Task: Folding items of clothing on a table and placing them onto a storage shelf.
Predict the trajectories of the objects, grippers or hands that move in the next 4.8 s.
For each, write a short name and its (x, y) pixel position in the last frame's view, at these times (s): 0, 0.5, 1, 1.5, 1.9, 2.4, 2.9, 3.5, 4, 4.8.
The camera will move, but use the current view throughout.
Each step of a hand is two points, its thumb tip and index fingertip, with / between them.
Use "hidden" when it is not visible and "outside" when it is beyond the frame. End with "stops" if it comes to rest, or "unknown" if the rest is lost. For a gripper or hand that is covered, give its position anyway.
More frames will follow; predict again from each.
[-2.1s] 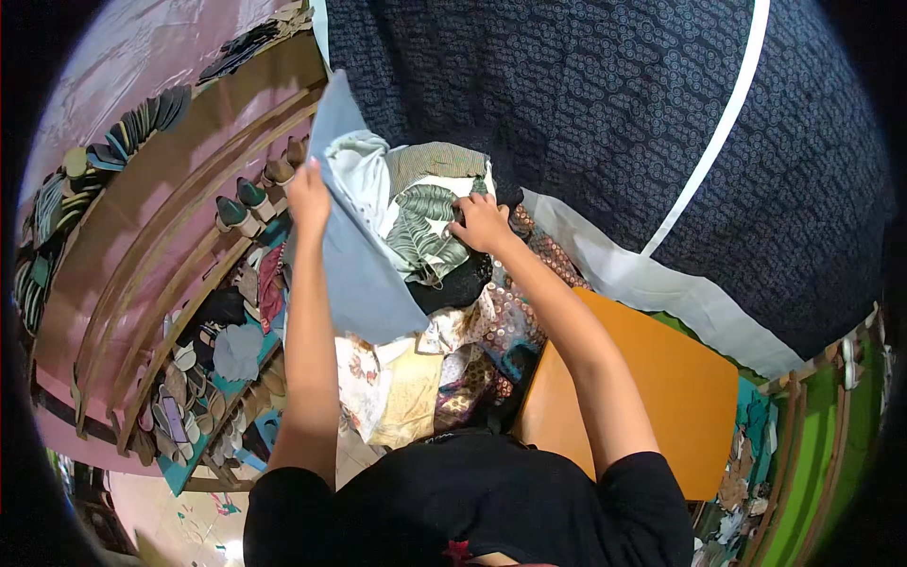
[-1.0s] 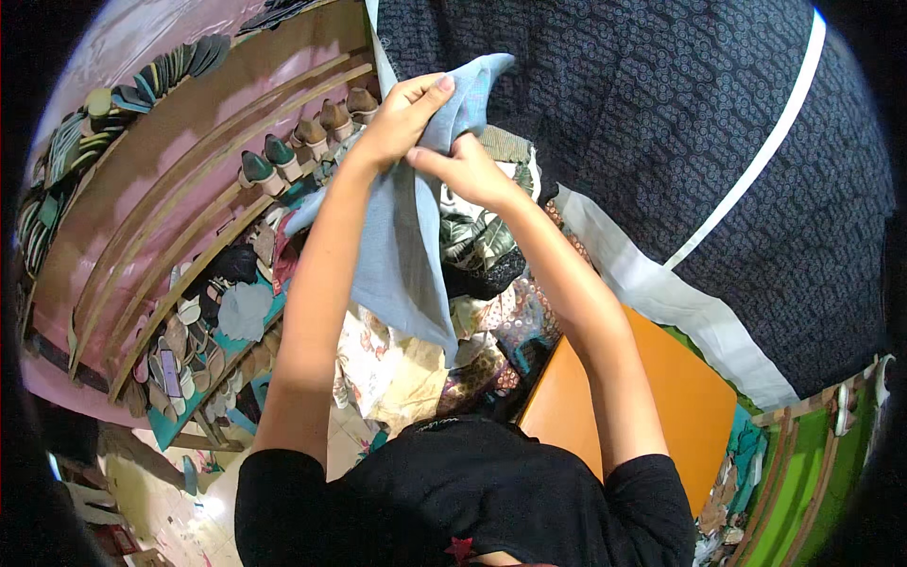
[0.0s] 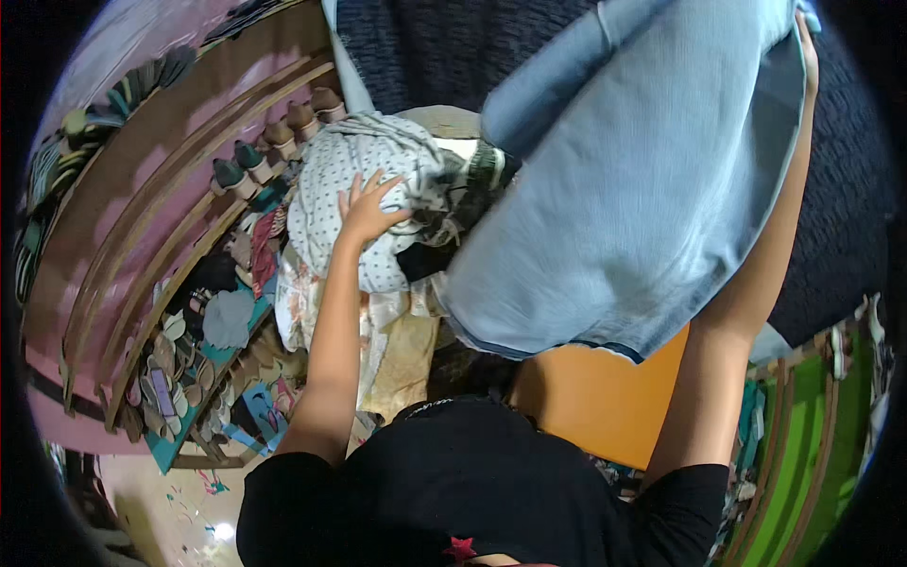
light blue denim fabric: (631, 184) (657, 369) (652, 358) (679, 381) (653, 391) (634, 379) (663, 373) (655, 421) (659, 414) (627, 393)
pale dotted garment: (354, 191) (406, 192) stops
left hand: (406, 216)/(398, 182) (615, 342)/(621, 314) (618, 352)/(595, 319) (677, 340)/(678, 325) (622, 484)/(632, 478) (596, 395)/(581, 410) (651, 386)/(656, 387) (602, 392)/(592, 372) (623, 395)/(624, 390) (523, 380)/(514, 356)
right hand: (716, 5)/outside (735, 314)/(736, 323) (601, 437)/(626, 423) (600, 454)/(610, 444) (705, 450)/(691, 439) (612, 433)/(629, 421) (659, 395)/(662, 376) (674, 481)/(691, 483) (630, 440)/(635, 434) (627, 445)/(649, 436)

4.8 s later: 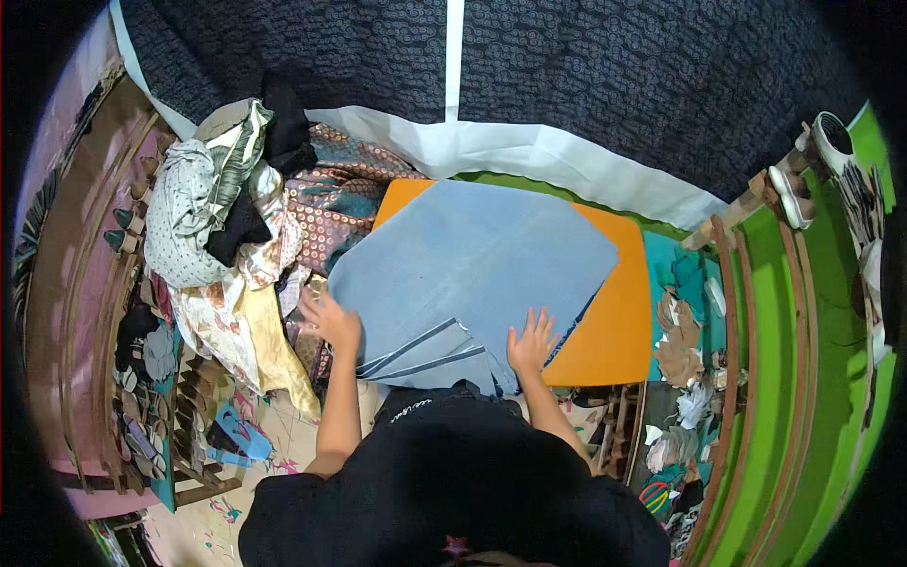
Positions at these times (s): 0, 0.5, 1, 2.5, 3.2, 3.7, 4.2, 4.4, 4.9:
light blue denim fabric: (468, 276) (478, 276) (472, 285) (477, 311) (483, 306) (481, 304) (481, 312) (481, 315) (477, 326)
left hand: (346, 312)/(324, 294) (449, 330)/(445, 304) (449, 367)/(454, 358) (366, 379)/(354, 374) (362, 341)/(356, 328) (365, 369)/(353, 362) (376, 378)/(377, 376) (370, 381)/(374, 377) (356, 398)/(358, 401)
right hand: (512, 331)/(534, 310) (540, 308)/(554, 284) (481, 357)/(496, 338) (491, 413)/(489, 396) (579, 364)/(580, 355) (521, 415)/(528, 410) (487, 387)/(469, 399) (521, 395)/(507, 384) (559, 413)/(553, 402)

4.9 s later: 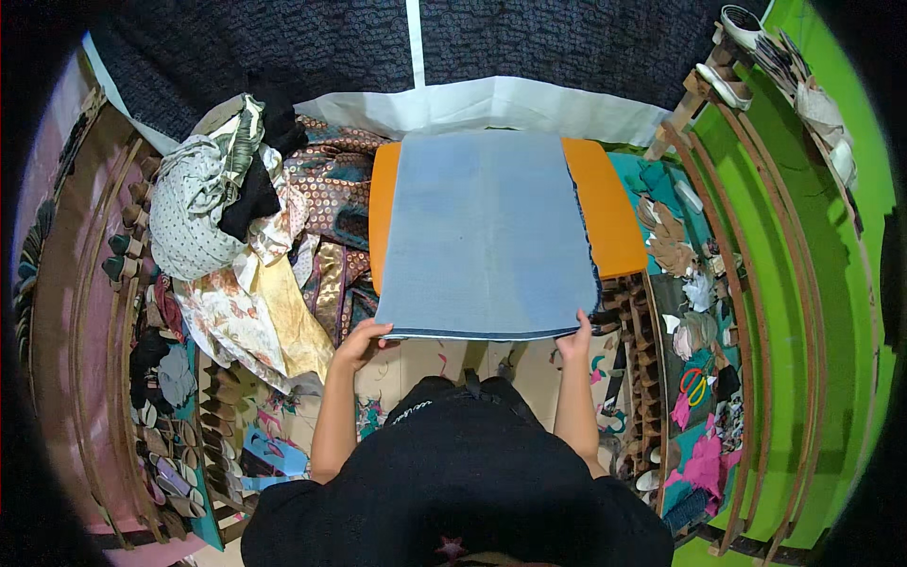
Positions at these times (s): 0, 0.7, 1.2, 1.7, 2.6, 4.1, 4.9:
light blue denim fabric: (485, 235) (475, 244) (478, 237) (484, 211) (475, 211) (478, 216) (474, 204)
left hand: (391, 325)/(393, 330) (341, 295)/(347, 296) (333, 263)/(344, 272) (350, 158)/(356, 176) (419, 225)/(406, 208) (394, 253)/(389, 250) (404, 255)/(407, 250)
right hand: (579, 309)/(570, 302) (628, 300)/(627, 295) (631, 284)/(630, 282) (602, 179)/(599, 183) (534, 224)/(543, 205) (495, 255)/(506, 227) (456, 267)/(451, 237)

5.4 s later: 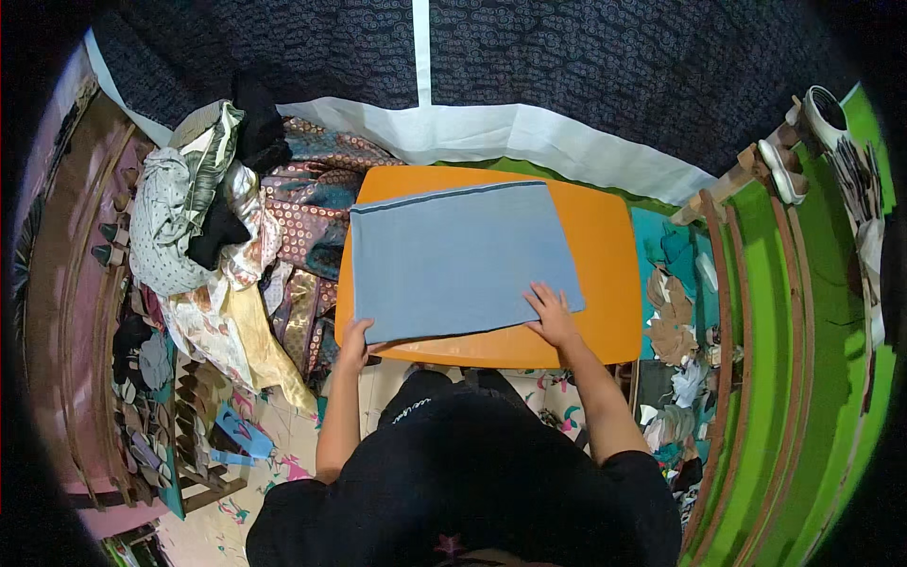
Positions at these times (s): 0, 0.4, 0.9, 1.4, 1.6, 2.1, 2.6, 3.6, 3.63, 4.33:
light blue denim fabric: (461, 261) (460, 268) (450, 259) (470, 275) (493, 264) (507, 283) (521, 287) stops
left hand: (371, 319)/(373, 310) (362, 325)/(362, 319) (333, 289)/(336, 288) (398, 304)/(405, 283) (477, 303)/(470, 300) (490, 310)/(494, 296) (505, 327)/(508, 295) (496, 259)/(493, 229) (495, 260)/(492, 229) (451, 312)/(464, 288)
right hand: (531, 321)/(526, 294) (553, 320)/(538, 309) (548, 319)/(543, 304) (441, 328)/(439, 299) (510, 274)/(484, 280) (529, 286)/(546, 274) (565, 290)/(572, 278) (530, 292)/(549, 271) (529, 293)/(547, 272) (581, 321)/(577, 302)

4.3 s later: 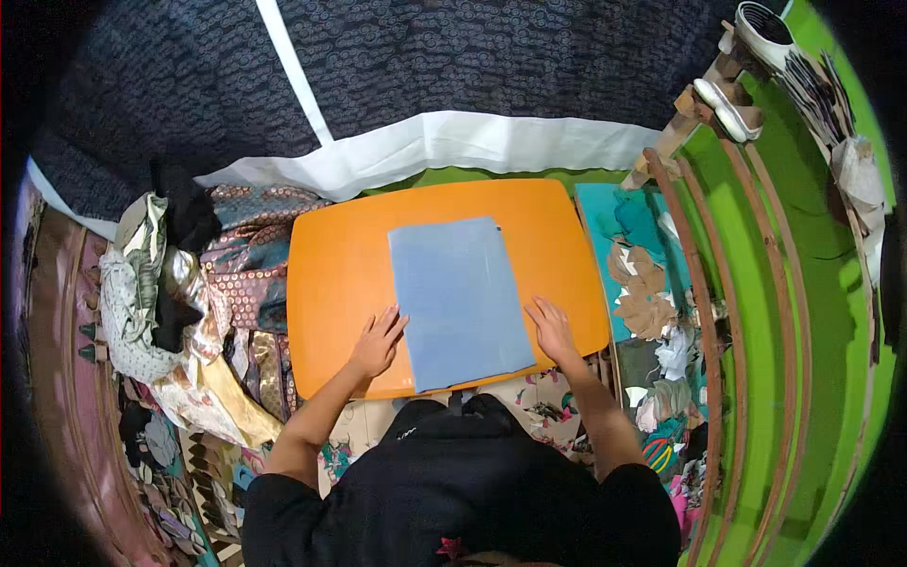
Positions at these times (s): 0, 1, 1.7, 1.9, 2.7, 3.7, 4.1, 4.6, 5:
light blue denim fabric: (458, 302) (455, 294) (462, 301) (461, 304) (452, 329) (454, 296) (449, 298) (448, 301) (465, 306)
left hand: (399, 343)/(407, 317) (399, 340)/(420, 318) (412, 333)/(429, 313) (413, 329)/(426, 311) (406, 361)/(419, 346) (416, 273)/(394, 274) (428, 295)/(406, 264) (402, 300)/(389, 296) (422, 305)/(427, 294)
right hand: (538, 321)/(530, 303) (507, 339)/(492, 324) (525, 336)/(502, 320) (518, 319)/(498, 305) (507, 362)/(489, 348) (492, 287)/(514, 286) (455, 296)/(471, 261) (460, 301)/(475, 259) (481, 310)/(503, 272)

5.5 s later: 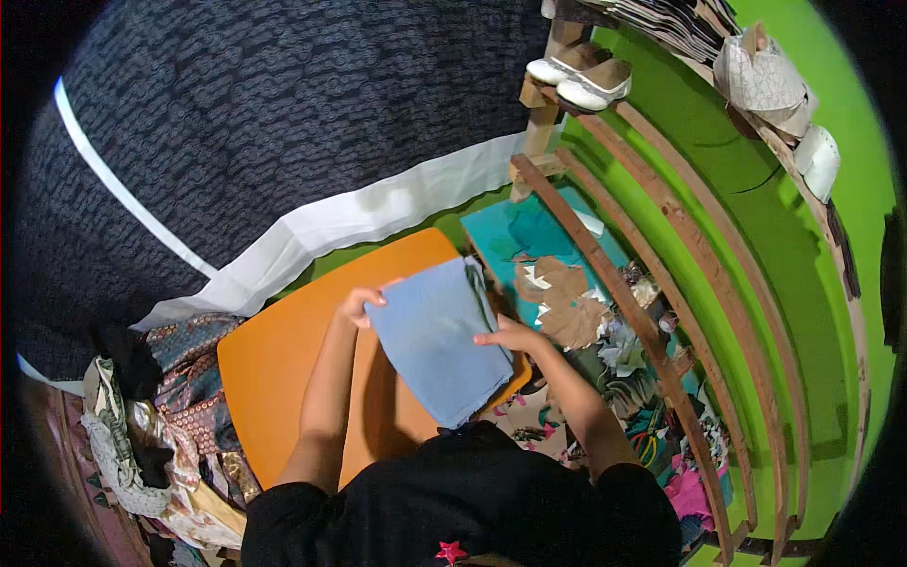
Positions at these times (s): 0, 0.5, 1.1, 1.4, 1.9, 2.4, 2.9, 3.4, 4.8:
light blue denim fabric: (439, 337) (560, 207) (564, 179) stops
left hand: (373, 296)/(398, 289) (495, 212)/(522, 223) (545, 189)/(519, 178) (527, 183)/(503, 163) (486, 276)/(487, 268) (377, 417)/(362, 397) (308, 477)/(290, 463) (219, 480)/(214, 477) (108, 507)/(103, 491)
right hand: (478, 341)/(481, 318) (583, 218)/(584, 212) (573, 191)/(588, 198) (561, 187)/(574, 186) (525, 234)/(544, 214) (414, 398)/(412, 369) (335, 469)/(319, 457) (250, 448)/(252, 446) (121, 479)/(110, 471)

